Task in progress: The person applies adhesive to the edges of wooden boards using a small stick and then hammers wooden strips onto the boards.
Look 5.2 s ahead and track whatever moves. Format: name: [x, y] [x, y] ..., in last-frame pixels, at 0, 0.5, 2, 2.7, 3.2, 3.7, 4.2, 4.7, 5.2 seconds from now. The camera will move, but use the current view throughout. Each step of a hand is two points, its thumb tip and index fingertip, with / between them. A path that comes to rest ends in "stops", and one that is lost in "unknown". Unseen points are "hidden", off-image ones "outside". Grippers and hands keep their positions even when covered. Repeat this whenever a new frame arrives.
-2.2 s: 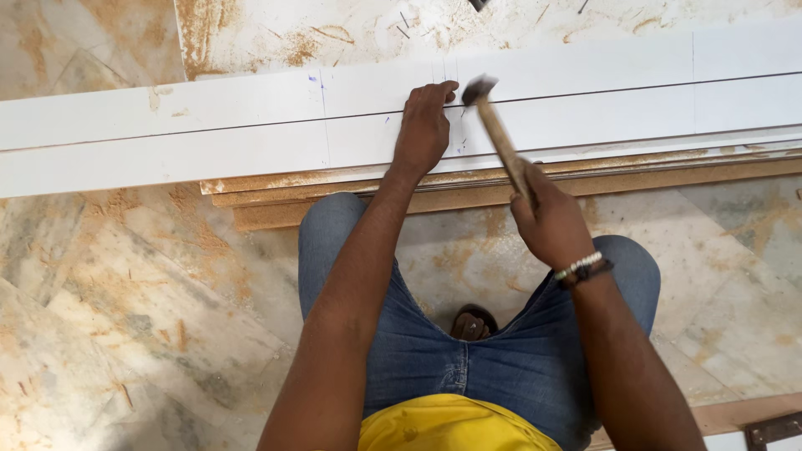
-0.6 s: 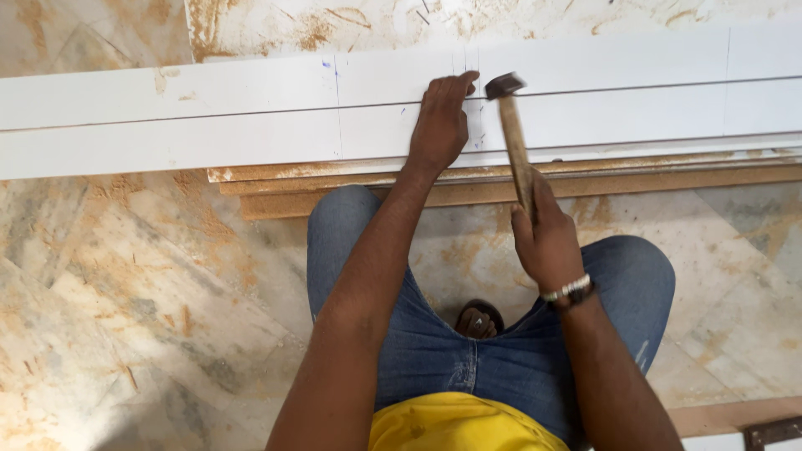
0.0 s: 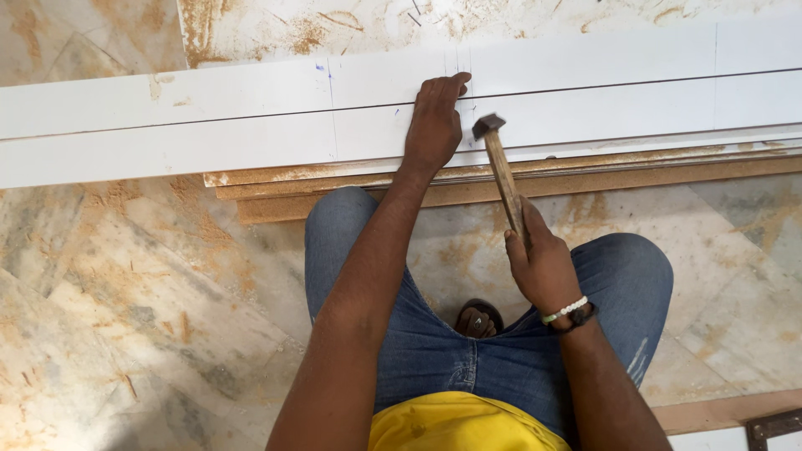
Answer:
hammer with wooden handle: [503, 182] [503, 150] [501, 156] [629, 60] [627, 58] [624, 58] [631, 74] [547, 114] [551, 114]
left hand: [449, 115]/[466, 77] [442, 108]/[461, 75] [417, 93]/[431, 74] [410, 36]/[404, 17] [407, 24]/[405, 20] [465, 60]/[463, 46] [472, 71]/[474, 67] [477, 75]/[476, 75] [476, 77]/[476, 78]
right hand: [507, 233]/[521, 192] [513, 215]/[530, 165] [505, 205]/[519, 166] [601, 108]/[631, 81] [602, 106]/[632, 75] [599, 106]/[627, 78] [613, 111]/[625, 87] [540, 162]/[550, 124] [543, 162]/[555, 123]

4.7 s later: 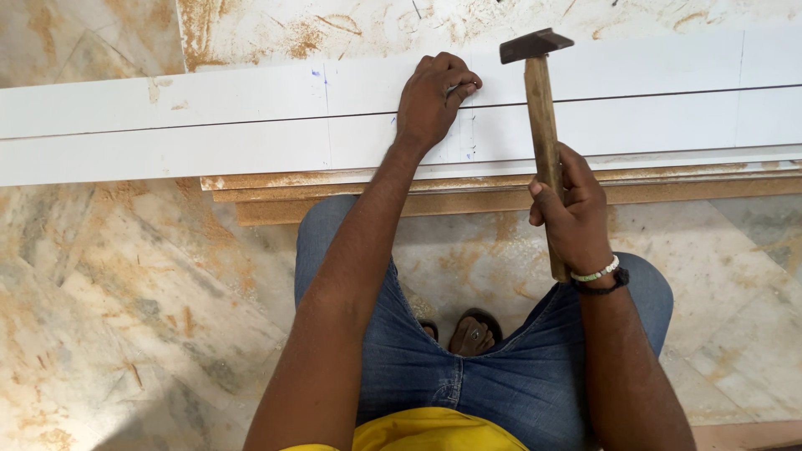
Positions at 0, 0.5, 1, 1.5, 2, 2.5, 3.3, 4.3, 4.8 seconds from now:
hammer with wooden handle: [544, 132] [549, 131] [533, 143] [526, 133] [521, 145] [524, 144] [529, 148] [530, 150] [512, 144]
right hand: [535, 182]/[547, 141] [539, 181]/[554, 140] [531, 194]/[544, 149] [530, 193]/[550, 144] [526, 186]/[536, 140] [526, 196]/[542, 150] [523, 198]/[540, 155] [528, 200]/[542, 157] [517, 195]/[531, 149]

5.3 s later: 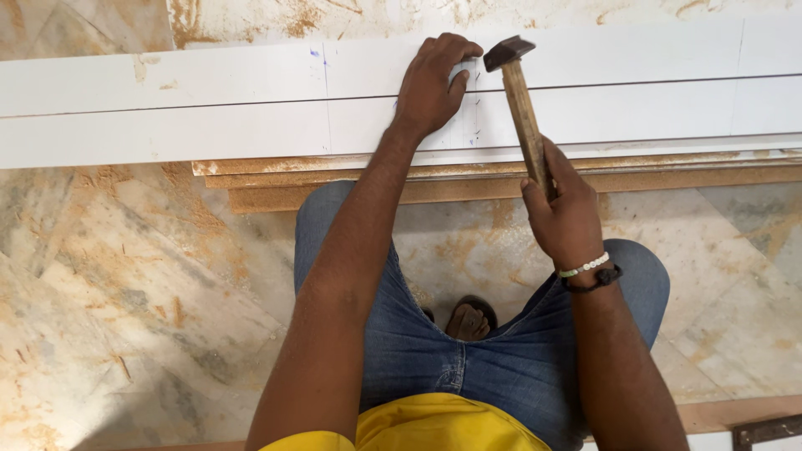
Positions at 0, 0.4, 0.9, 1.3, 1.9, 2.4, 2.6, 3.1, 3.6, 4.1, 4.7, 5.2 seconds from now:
hammer with wooden handle: [525, 125] [520, 124] [510, 123] [566, 95] [580, 75] [582, 85] [591, 86] [579, 92] [593, 97] [594, 98] [596, 96] [544, 100]
small wire nail: outside outside outside outside hidden hidden hidden hidden [491, 35] [488, 40] stops
left hand: [468, 78]/[477, 55] [456, 72]/[471, 47] [452, 74]/[471, 42] [451, 71]/[472, 43] outside outside [473, 52]/[470, 34] [466, 52]/[467, 45] [482, 43]/[486, 37] [481, 43]/[484, 44] stops
right hand: [525, 182]/[547, 136] [523, 178]/[542, 131] [518, 174]/[531, 127] [551, 137]/[574, 111] [568, 117]/[593, 88] [571, 115]/[581, 93] [578, 115]/[588, 95] [568, 119]/[580, 95] [580, 118]/[593, 95] [580, 121]/[591, 97] [580, 120]/[591, 94] [535, 145]/[548, 97]

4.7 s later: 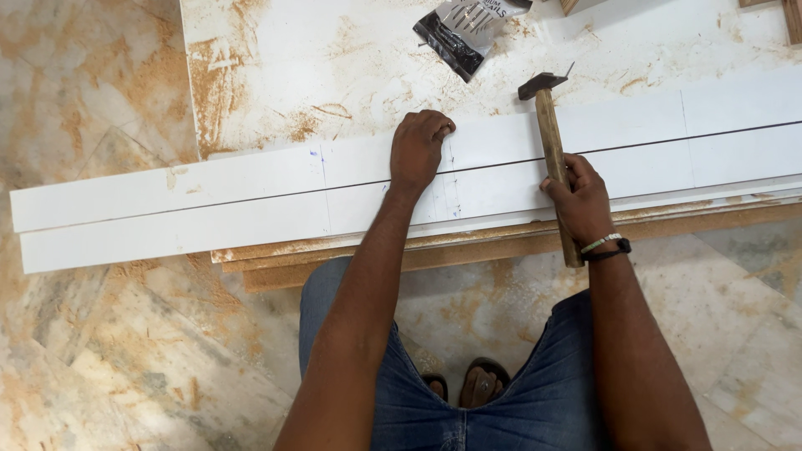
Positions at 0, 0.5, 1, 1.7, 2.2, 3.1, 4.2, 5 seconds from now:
hammer with wooden handle: [555, 160] [499, 172] [488, 174] [510, 204] [514, 187] [494, 170] [532, 140] [561, 108]
left hand: [447, 128]/[449, 130] [448, 129]/[451, 129] [447, 130]/[444, 125] [445, 142]/[443, 121] [432, 156]/[415, 127] stops
right hand: [544, 182]/[552, 159] [497, 211]/[504, 170] [492, 211]/[496, 175] [501, 236]/[508, 202] [512, 223]/[518, 187] [496, 215]/[497, 182] [538, 187]/[547, 151] [571, 115]/[590, 92]

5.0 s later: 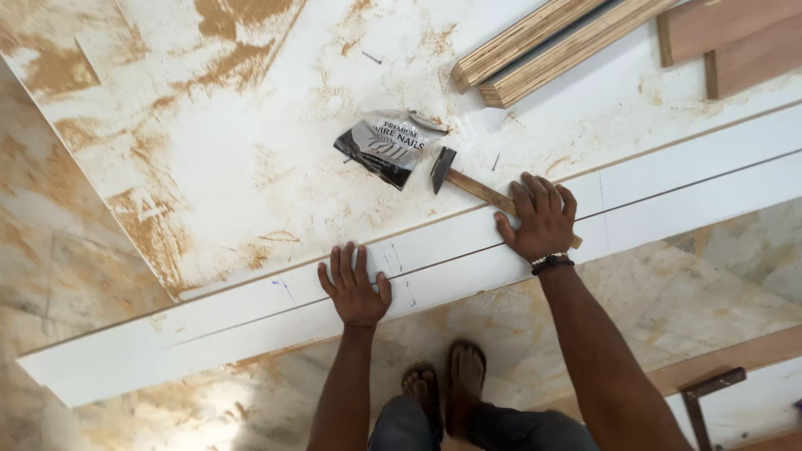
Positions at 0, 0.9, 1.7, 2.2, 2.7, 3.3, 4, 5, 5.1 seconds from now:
short plywood board with leaf print: [758, 60] [758, 60] [722, 73] [713, 88] [769, 227] [602, 408] outside stops
short plywood board with white face and round stamp: [721, 25] [721, 25] [743, 31] [722, 60] [754, 189] outside outside hidden hidden
left hand: [378, 271]/[360, 247] [378, 272]/[356, 249] [693, 81]/outside [648, 116]/[614, 96] [566, 316]/[600, 368] outside outside unknown
right hand: [499, 208]/[516, 181] [518, 263]/[543, 222] [715, 96]/[699, 114] [701, 114]/[687, 126] [776, 360]/[715, 350] outside [729, 448]/[702, 404] outside outside

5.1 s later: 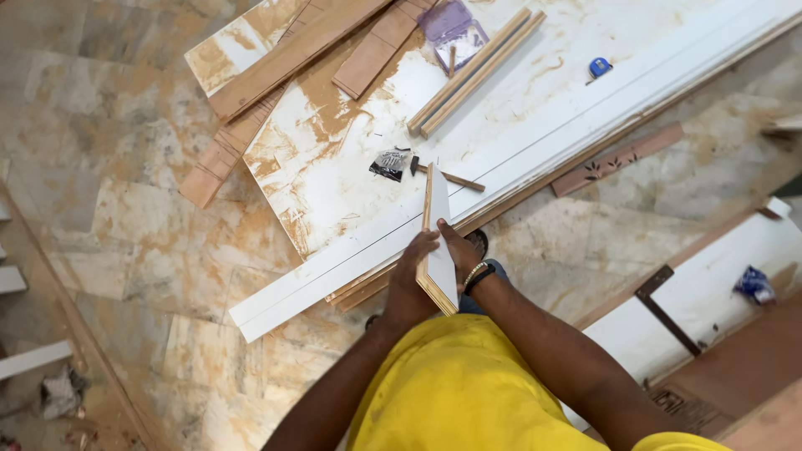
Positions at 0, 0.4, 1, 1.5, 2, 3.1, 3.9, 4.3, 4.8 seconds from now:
short plywood board with white face and round stamp: [437, 241] [422, 137] [382, 23] outside outside [377, 9] [378, 9] [380, 1] [395, 11]
small wooden glue stick: [452, 60] [452, 60] [452, 60] [453, 53] [458, 47] [433, 75] [435, 70] [444, 51] outside
left hand: [462, 291]/[434, 238] [441, 149]/[400, 120] [400, 35]/[368, 12] [386, 4]/outside [392, 13]/outside [397, 26]/outside [378, 18]/[374, 1] [397, 15]/outside [416, 26]/outside
right hand: [440, 222]/[427, 239] [540, 165]/[532, 169] [498, 151]/[500, 156] [450, 77]/[465, 73] [465, 68]/[463, 82] [443, 82]/[444, 87] [444, 83]/[444, 85] [451, 62]/[446, 69] outside

